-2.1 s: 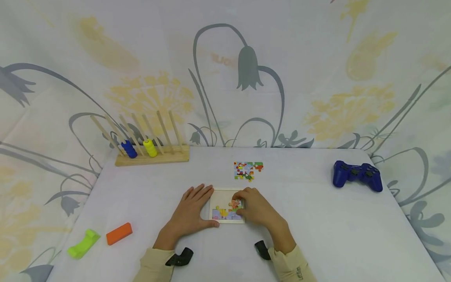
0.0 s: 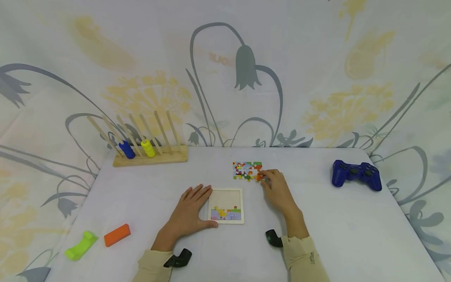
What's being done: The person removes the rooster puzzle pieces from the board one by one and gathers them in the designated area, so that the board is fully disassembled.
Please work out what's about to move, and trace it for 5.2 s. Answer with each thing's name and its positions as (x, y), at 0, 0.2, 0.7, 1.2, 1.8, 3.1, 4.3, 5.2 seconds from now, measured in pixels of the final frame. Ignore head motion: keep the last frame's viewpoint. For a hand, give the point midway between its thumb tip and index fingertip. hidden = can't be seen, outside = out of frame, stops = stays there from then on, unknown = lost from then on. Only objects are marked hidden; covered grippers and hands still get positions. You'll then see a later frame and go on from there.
right hand: (261, 177) (262, 175) (264, 175) (264, 175) (264, 174) (263, 176) (220, 205) (218, 217)

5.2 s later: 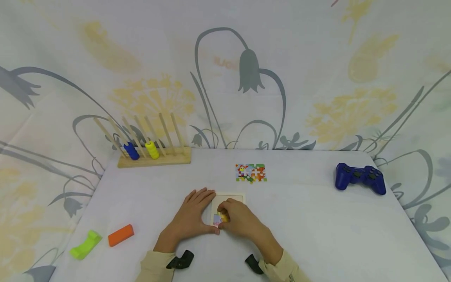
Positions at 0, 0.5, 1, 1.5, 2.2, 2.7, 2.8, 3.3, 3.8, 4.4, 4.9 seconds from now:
purple corner puzzle piece with yellow patch: (218, 219) (218, 218) (218, 218) (231, 198) (241, 186) stops
right hand: (221, 219) (221, 219) (221, 219) (232, 198) (245, 186) (245, 188) (244, 188) (244, 187) (244, 188) (243, 189) (230, 217)

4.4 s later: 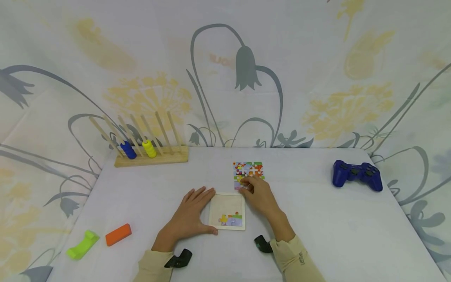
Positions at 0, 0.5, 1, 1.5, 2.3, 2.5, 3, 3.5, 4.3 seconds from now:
yellow and purple puzzle piece: (225, 220) (225, 220) (226, 219) (226, 219) (226, 221) (227, 218) (252, 190) (252, 189) (250, 186)
right hand: (241, 187) (228, 215) (226, 222) (226, 222) (227, 221) (229, 216) (254, 190) stops

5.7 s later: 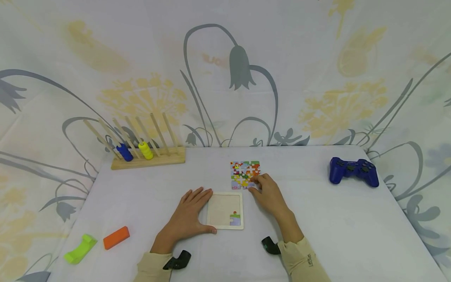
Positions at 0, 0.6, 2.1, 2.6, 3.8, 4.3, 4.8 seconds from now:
green and purple corner puzzle piece: (235, 219) (235, 219) (235, 220) (235, 219) (240, 207) (255, 188) (259, 184)
right hand: (251, 184) (251, 184) (237, 217) (237, 219) (241, 206) (256, 188) (263, 182)

